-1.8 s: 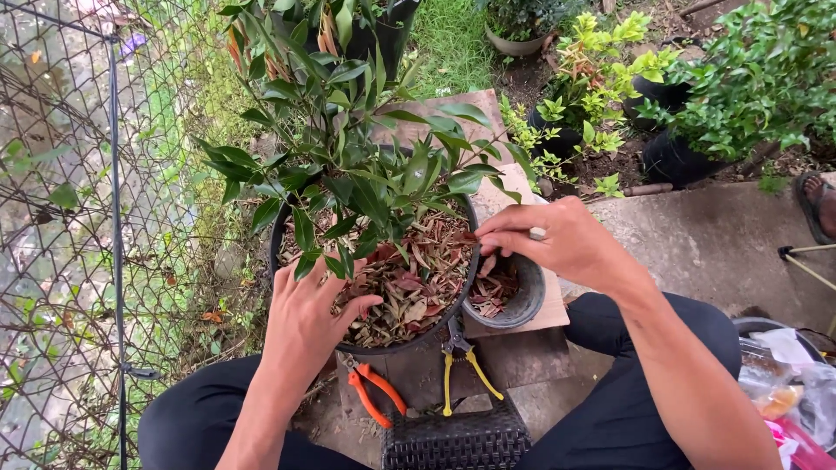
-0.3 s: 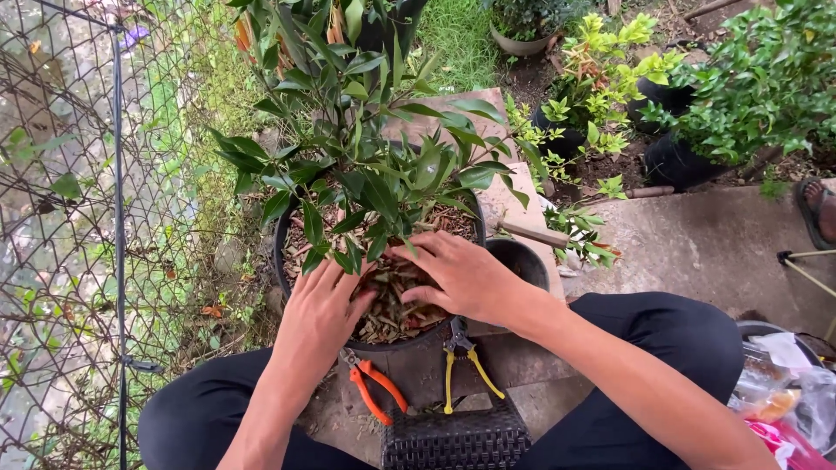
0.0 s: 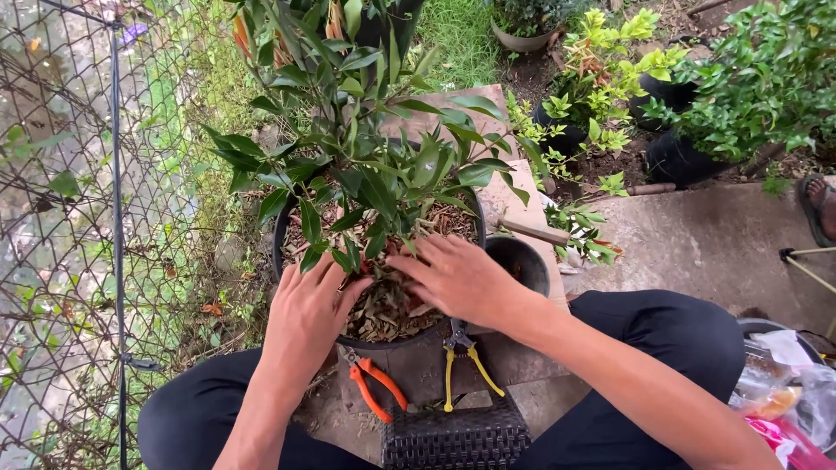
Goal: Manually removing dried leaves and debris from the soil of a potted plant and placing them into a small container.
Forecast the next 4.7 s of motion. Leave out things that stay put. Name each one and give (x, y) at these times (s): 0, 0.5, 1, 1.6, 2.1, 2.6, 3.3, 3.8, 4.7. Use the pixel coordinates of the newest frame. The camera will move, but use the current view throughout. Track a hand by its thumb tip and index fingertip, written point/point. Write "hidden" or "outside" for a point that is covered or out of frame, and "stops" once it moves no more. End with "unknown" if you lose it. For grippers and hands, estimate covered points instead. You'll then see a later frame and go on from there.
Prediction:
narrow orange-brown dried leaf: hidden hidden hidden hidden hidden hidden (425, 260) (483, 249) hidden
left hand: (370, 282)/(345, 285) (377, 319)/(389, 280) (359, 297)/(343, 281) (372, 290)/(365, 261) (371, 286)/(371, 276) (374, 282)/(372, 277) (378, 293)/(379, 274) (369, 285)/(364, 269) (364, 287)/(352, 281)
right hand: (407, 292)/(393, 258) (444, 278)/(423, 247) (394, 305)/(375, 283) (405, 279)/(407, 249) (412, 268)/(419, 261) (425, 257)/(426, 246) (442, 256)/(433, 250) (503, 240)/(494, 234) (389, 308)/(385, 262)

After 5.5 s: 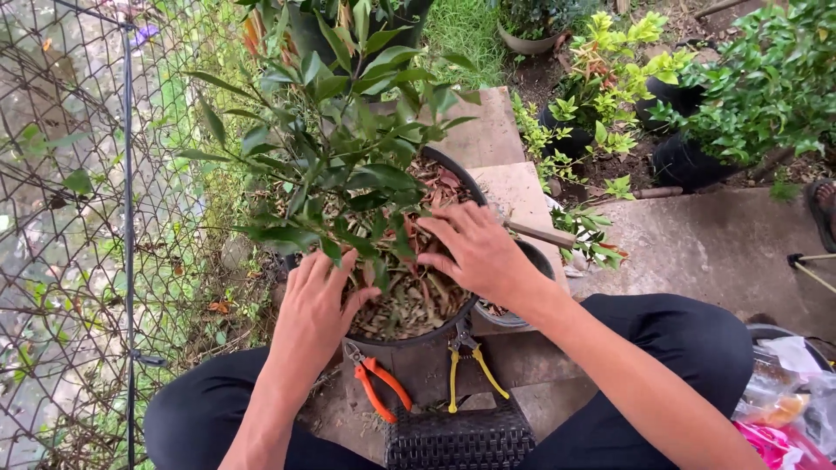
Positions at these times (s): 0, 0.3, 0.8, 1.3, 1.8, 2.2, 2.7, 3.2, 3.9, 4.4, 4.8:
left hand: (372, 293)/(352, 260) (401, 314)/(380, 260) (384, 284)/(385, 261) (414, 301)/(394, 264) (387, 286)/(391, 270) (380, 283)/(381, 261) (393, 292)/(396, 281) (405, 304)/(409, 291) (395, 302)/(377, 272) (394, 293)/(392, 262) (400, 299)/(385, 266)
right hand: (418, 258)/(421, 222) (412, 298)/(407, 248) (426, 271)/(420, 230) (434, 272)/(429, 236) (432, 268)/(427, 236) (418, 308)/(416, 311) (429, 277)/(435, 274) (473, 249)/(464, 243) (427, 281)/(419, 269) (416, 276)/(417, 264) (416, 285)/(424, 253)

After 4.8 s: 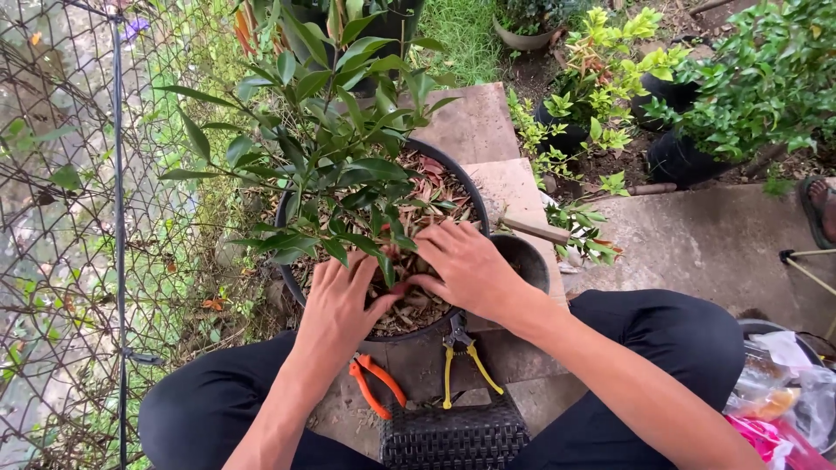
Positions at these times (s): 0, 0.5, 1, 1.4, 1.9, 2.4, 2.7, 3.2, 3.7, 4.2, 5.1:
small pinkish dried leaf: hidden hidden hidden hidden hidden hidden (430, 240) (430, 244) (445, 244) (518, 245) hidden
left hand: (394, 296)/(378, 263) (376, 277)/(366, 270) (372, 291)/(371, 268) (373, 272)/(365, 256) (400, 298)/(377, 256) (379, 281)/(378, 266) (382, 286)/(378, 271) (380, 284)/(376, 269) (381, 284)/(376, 271) (400, 302)/(395, 284) (384, 290)/(381, 272)
right hand: (409, 281)/(417, 249) (421, 262)/(416, 240) (423, 269)/(415, 253) (409, 275)/(417, 256) (422, 259)/(421, 245) (437, 251)/(424, 238) (447, 245)/(433, 232) (452, 243)/(432, 227) (457, 242)/(444, 227) (523, 231)/(522, 207) (420, 262)/(406, 242)

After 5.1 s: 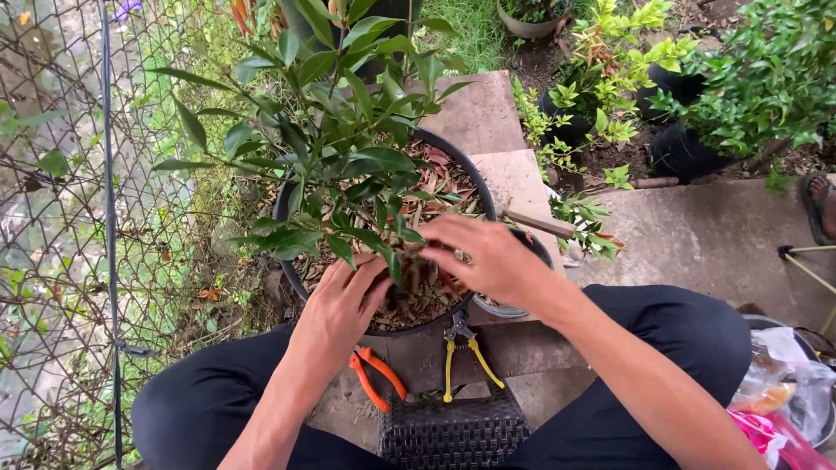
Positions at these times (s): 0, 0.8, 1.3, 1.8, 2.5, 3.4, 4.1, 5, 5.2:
left hand: (388, 285)/(385, 267) (395, 284)/(387, 271) (386, 283)/(381, 268) (419, 306)/(419, 280) (381, 291)/(377, 262) (374, 280)/(376, 252) (396, 296)/(377, 252) (388, 279)/(383, 262) (390, 275)/(387, 266)
right hand: (426, 257)/(412, 236) (528, 240)/(527, 232) (529, 225)/(527, 224) (458, 258)/(451, 219) (407, 293)/(409, 228) (426, 260)/(421, 220) (419, 275)/(424, 246) (426, 262)/(426, 254) (434, 257)/(430, 247)

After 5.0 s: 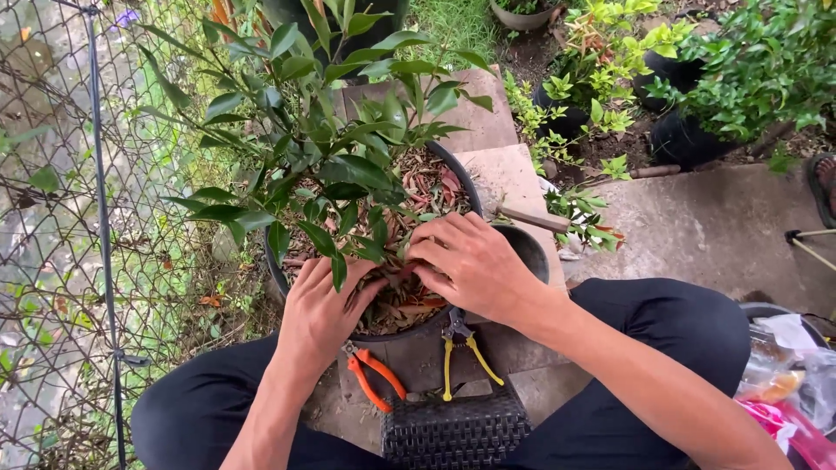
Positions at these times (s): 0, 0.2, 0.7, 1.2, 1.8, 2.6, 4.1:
left hand: (377, 281)/(371, 265) (378, 277)/(374, 269) (377, 273)/(377, 265) (372, 274)/(374, 268) (388, 284)/(371, 263) (388, 286)/(370, 268) (375, 311)/(340, 253)
right hand: (414, 263)/(413, 255) (421, 258)/(417, 248) (420, 254)/(414, 243) (398, 272)/(403, 259) (426, 251)/(420, 245) (431, 254)/(428, 248) (406, 276)/(394, 259)

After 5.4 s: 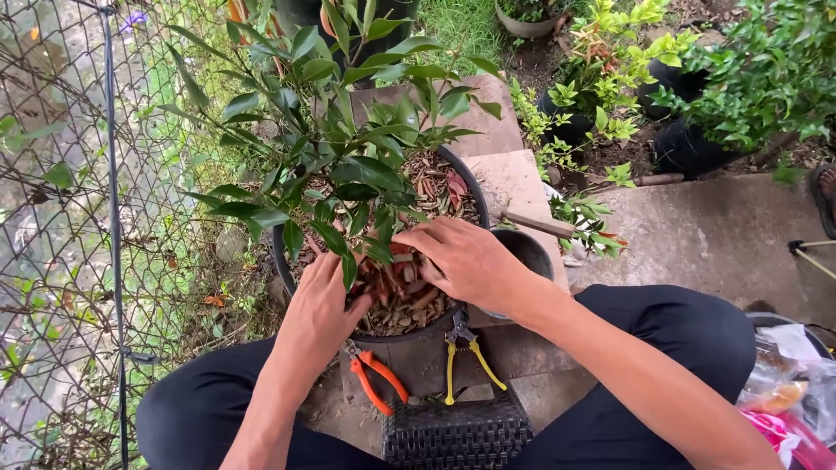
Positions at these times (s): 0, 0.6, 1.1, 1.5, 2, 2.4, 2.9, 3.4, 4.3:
reddish-brown dried leaves: hidden hidden hidden (434, 260) (442, 249) (464, 241) (511, 249) (511, 265) hidden
left hand: (364, 297)/(358, 256) (373, 283)/(360, 265) (371, 301)/(366, 260) (371, 285)/(354, 268) (395, 297)/(370, 262) (367, 279)/(362, 264) (360, 272)/(357, 266) (362, 276)/(361, 267) (372, 313)/(347, 253)
right hand: (420, 264)/(399, 238) (398, 280)/(398, 260) (430, 261)/(426, 253) (430, 247)/(424, 246) (449, 235)/(438, 229) (472, 222)/(463, 211) (518, 227)/(512, 225) (517, 244)/(517, 244) (415, 292)/(409, 212)

